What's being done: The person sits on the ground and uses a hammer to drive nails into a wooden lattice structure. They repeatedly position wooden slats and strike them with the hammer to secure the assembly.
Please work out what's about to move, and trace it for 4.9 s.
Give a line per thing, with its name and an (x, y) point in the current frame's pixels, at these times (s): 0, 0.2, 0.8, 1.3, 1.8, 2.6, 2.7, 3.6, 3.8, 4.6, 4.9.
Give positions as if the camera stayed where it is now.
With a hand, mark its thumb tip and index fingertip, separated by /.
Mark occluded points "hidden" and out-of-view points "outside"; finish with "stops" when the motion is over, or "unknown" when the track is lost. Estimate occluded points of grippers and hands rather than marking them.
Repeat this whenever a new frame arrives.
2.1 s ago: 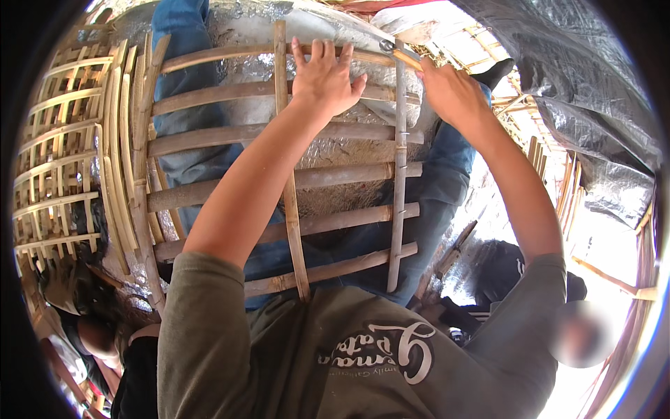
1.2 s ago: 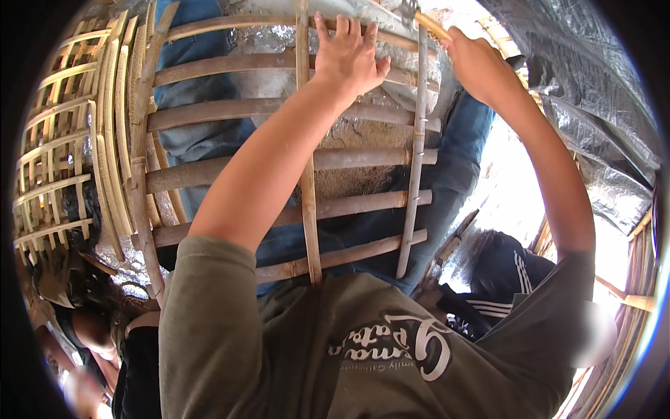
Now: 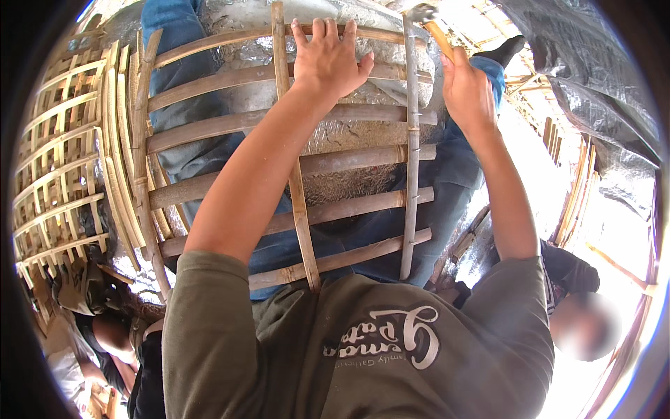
wooden-handled hammer: (450, 56) (449, 62) (463, 63) (463, 66) (456, 68) (449, 67) (458, 66) (444, 71) (442, 67) (456, 65) (448, 62)
bamboo lattice panel with three crossbars: (290, 145) (286, 141) (276, 145) (268, 143) stops
right hand: (442, 59)/(450, 62) (442, 64)/(451, 69) (459, 57)/(457, 66) (454, 62)/(458, 66) (454, 68)/(454, 77) (448, 65)/(448, 70) (454, 63)/(454, 72) (442, 68)/(441, 79) (439, 65)/(439, 76) (451, 62)/(450, 71) (439, 60)/(439, 66)

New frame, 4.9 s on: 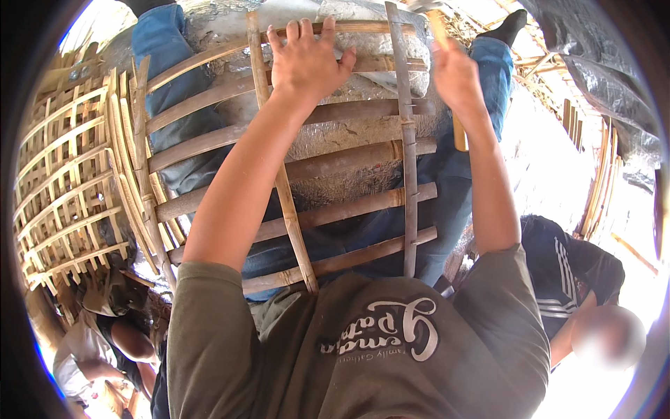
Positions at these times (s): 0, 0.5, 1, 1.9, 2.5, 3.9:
wooden-handled hammer: (443, 47) (453, 46) (487, 92) (476, 97) stops
left hand: (348, 51)/(327, 20) (348, 50)/(327, 19) (349, 50)/(327, 19) (345, 46)/(325, 14) (346, 45)/(324, 12) (119, 164)/(130, 162)
right hand: (433, 47)/(436, 54) (439, 44)/(442, 52) (498, 71)/(488, 73) (495, 78)/(488, 78) (492, 74)/(483, 74) (492, 72)/(481, 73)

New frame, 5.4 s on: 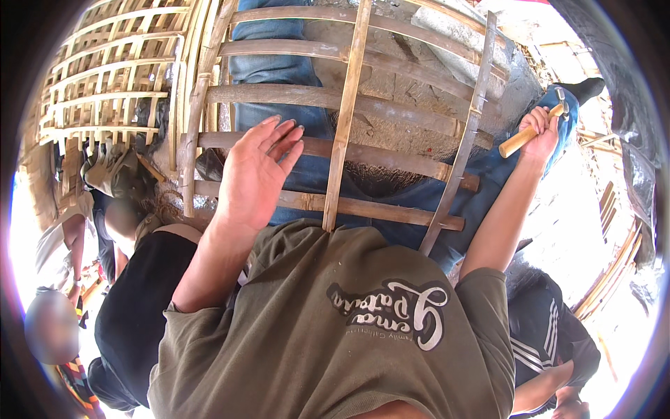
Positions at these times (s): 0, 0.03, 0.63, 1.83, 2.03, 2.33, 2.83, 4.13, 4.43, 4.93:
wooden-handled hammer: (534, 130) (534, 131) (533, 127) (526, 127) (531, 128) (528, 126) (531, 123) (542, 136) (541, 136) (552, 120)
bamboo lattice panel with three crossbars: (351, 82) (351, 82) (351, 82) (350, 77) (349, 64) outside outside outside outside (425, 7)
left hand: (262, 122)/(279, 116) (263, 125)/(280, 119) (312, 113)/(311, 99) (319, 105)/(301, 83) (317, 93)/(296, 70) (314, 21)/(287, 3) outside outside/(397, 4) outside/(395, 10) (421, 10)/(403, 7)

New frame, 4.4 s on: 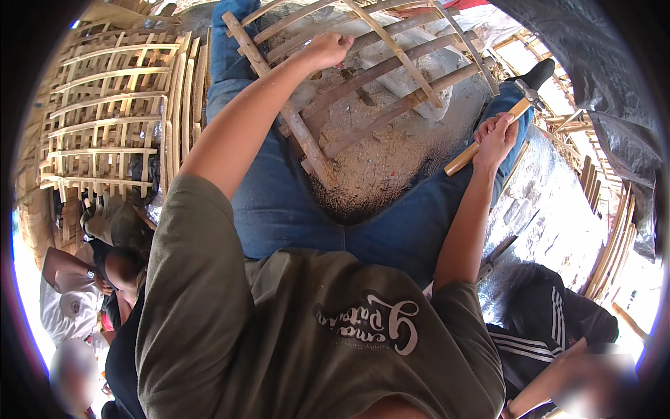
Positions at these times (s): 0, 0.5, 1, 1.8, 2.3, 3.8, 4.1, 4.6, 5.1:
wooden-handled hammer: (494, 134) (497, 116) (465, 142) (467, 127) (406, 106) (408, 88) (408, 87) (479, 128) (508, 141)
bamboo lattice panel with three crossbars: (361, 37) (369, 43) (376, 39) (365, 39) (354, 32) (358, 24) (371, 22) (358, 18) (366, 0)
left hand: (356, 37)/(342, 54) (362, 49)/(349, 49) (367, 45)/(352, 47) (359, 41)/(334, 56) (365, 41)/(336, 55) (298, 5)/(302, 11) (296, 4)/(295, 25) (293, 3)/(287, 23) outside
right hand: (511, 114)/(498, 117) (498, 102)/(491, 107) (461, 145)/(471, 142) (456, 126)/(472, 128) (393, 122)/(400, 91) (383, 102)/(397, 78) (380, 104)/(402, 83) (464, 122)/(469, 113) (502, 135)/(499, 126)

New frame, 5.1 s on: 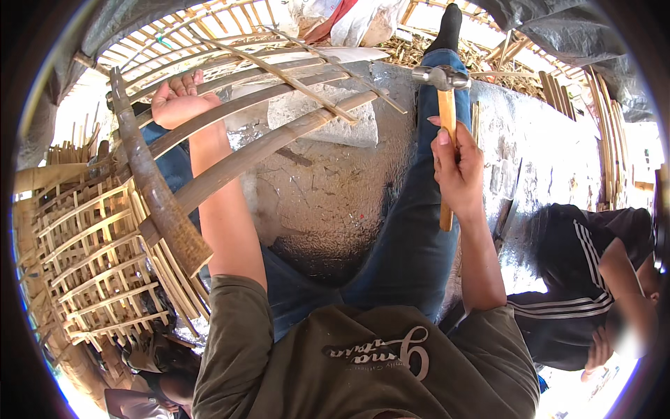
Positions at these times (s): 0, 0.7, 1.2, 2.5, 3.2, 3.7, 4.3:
wooden-handled hammer: (448, 134) (475, 162) (382, 187) (312, 256) (333, 261) (342, 258) (312, 258)
bamboo lattice panel with three crossbars: (246, 73) (183, 81) (138, 183) (149, 175) (154, 177) (153, 184) (162, 184)
left hand: (165, 85)/(170, 104) (38, 147)/(44, 170) (58, 188)/(64, 181) (80, 155)/(87, 144) (79, 165)/(81, 164) (75, 177)/(79, 182) (79, 176)/(79, 195)
right hand: (439, 133)/(432, 123) (466, 163)/(453, 149) (375, 201)/(368, 189) (318, 267)/(319, 251) (317, 272)/(324, 259) stops

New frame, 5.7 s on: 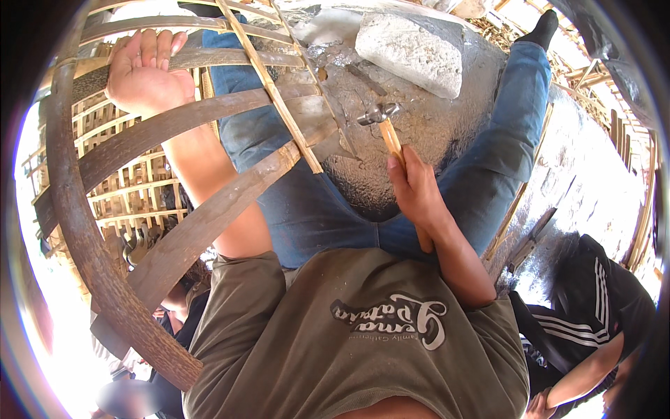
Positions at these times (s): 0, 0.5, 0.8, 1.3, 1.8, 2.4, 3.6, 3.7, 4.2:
wooden-handled hammer: (398, 157) (375, 157) (365, 151) (386, 135) (448, 136) (444, 135) (399, 149) (400, 148) (408, 144)
bamboo lattice panel with three crossbars: (236, 58) (228, 64) (211, 96) (196, 57) outside outside (217, 79) (216, 84) (216, 103)
left hand: (139, 37)/(137, 60) (129, 61)/(128, 87) (117, 130)/(123, 148) (122, 29)/(126, 36) unknown
right hand: (390, 160)/(400, 164) (373, 150)/(368, 171) (358, 145)/(360, 163) (372, 134)/(377, 138) (450, 111)/(439, 125) (449, 105)/(435, 117) (375, 151)/(396, 151) (377, 147)/(396, 148) (386, 136)/(400, 140)

